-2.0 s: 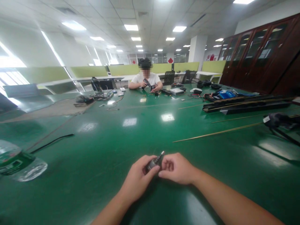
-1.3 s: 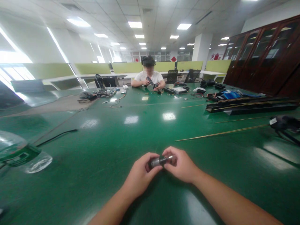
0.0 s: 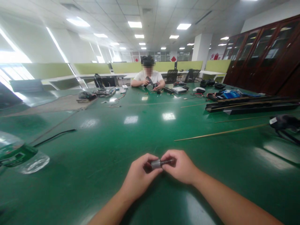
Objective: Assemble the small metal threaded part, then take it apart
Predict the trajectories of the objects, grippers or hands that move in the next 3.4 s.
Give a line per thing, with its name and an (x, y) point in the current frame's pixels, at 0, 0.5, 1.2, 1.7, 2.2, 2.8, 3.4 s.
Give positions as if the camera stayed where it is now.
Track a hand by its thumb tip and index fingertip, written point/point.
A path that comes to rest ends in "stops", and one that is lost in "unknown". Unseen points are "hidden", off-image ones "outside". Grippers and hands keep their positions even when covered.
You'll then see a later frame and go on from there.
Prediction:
small metal threaded part: (159, 163) (159, 164) (159, 163) (157, 159) (157, 158) stops
left hand: (161, 169)/(159, 163) (160, 169)/(159, 164) (160, 167)/(159, 160) (158, 164)/(158, 156) (157, 163)/(156, 155) stops
right hand: (164, 166)/(161, 164) (166, 168)/(163, 165) (166, 166)/(165, 163) (166, 163)/(166, 161) stops

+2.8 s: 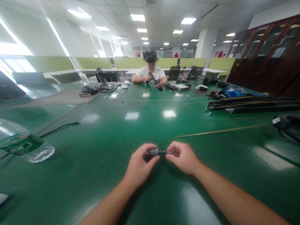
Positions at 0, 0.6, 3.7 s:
left hand: (157, 156)/(157, 149) (157, 156)/(157, 149) (146, 186)/(154, 172)
right hand: (168, 156)/(168, 154) (169, 156)/(169, 154) (163, 172)/(165, 170)

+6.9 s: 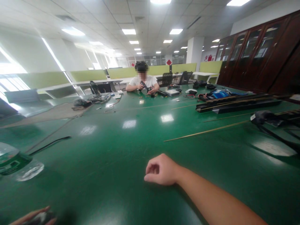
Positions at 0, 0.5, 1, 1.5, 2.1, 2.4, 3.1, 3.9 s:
small metal threaded part: hidden (147, 161) (145, 163) (146, 163) (148, 165) (149, 166) (150, 168) (147, 161)
right hand: (145, 181)/(149, 177) (155, 169)/(160, 170) (148, 173)/(159, 173) (147, 176)/(160, 173) (150, 173)/(158, 174) (149, 172)/(157, 174) (153, 172)/(156, 174) (154, 164)/(151, 158)

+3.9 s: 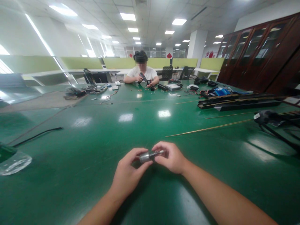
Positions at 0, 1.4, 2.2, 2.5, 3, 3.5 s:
small metal threaded part: (149, 156) (149, 157) (148, 155) (146, 154) (145, 154) (131, 144)
left hand: (150, 160)/(148, 153) (150, 161)/(149, 154) (148, 160)/(148, 152) (147, 159)/(146, 151) (146, 158)/(145, 150) (134, 146)/(132, 141)
right hand: (156, 160)/(152, 153) (155, 160)/(153, 157) (155, 158)/(157, 156) (156, 157)/(158, 155) (157, 155)/(160, 154) (161, 142)/(162, 152)

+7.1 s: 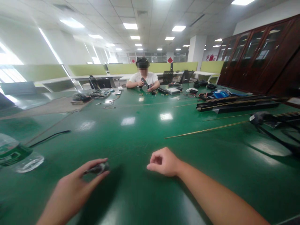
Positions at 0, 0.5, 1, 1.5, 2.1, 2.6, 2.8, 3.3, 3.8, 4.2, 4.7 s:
small metal threaded part: (97, 169) (148, 159) (147, 160) (145, 156) (145, 156) (147, 156) (147, 157) stops
left hand: (120, 169)/(118, 159) (150, 163)/(153, 154) (153, 166)/(152, 158) (152, 162)/(149, 155) (148, 159)/(146, 149) (148, 160)/(148, 153) (148, 160)/(149, 153) stops
right hand: (147, 169)/(154, 168) (148, 169)/(160, 167) (148, 171)/(160, 165) (147, 171)/(155, 164) (150, 164)/(150, 156) (152, 162)/(150, 155) (153, 161)/(151, 157) (153, 162)/(151, 160) stops

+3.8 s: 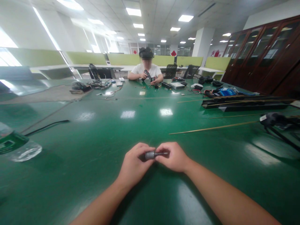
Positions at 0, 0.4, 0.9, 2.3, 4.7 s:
left hand: (153, 157)/(155, 152) (153, 156)/(154, 151) (153, 155)/(155, 151) (150, 154)/(152, 148) (124, 184)/(132, 171)

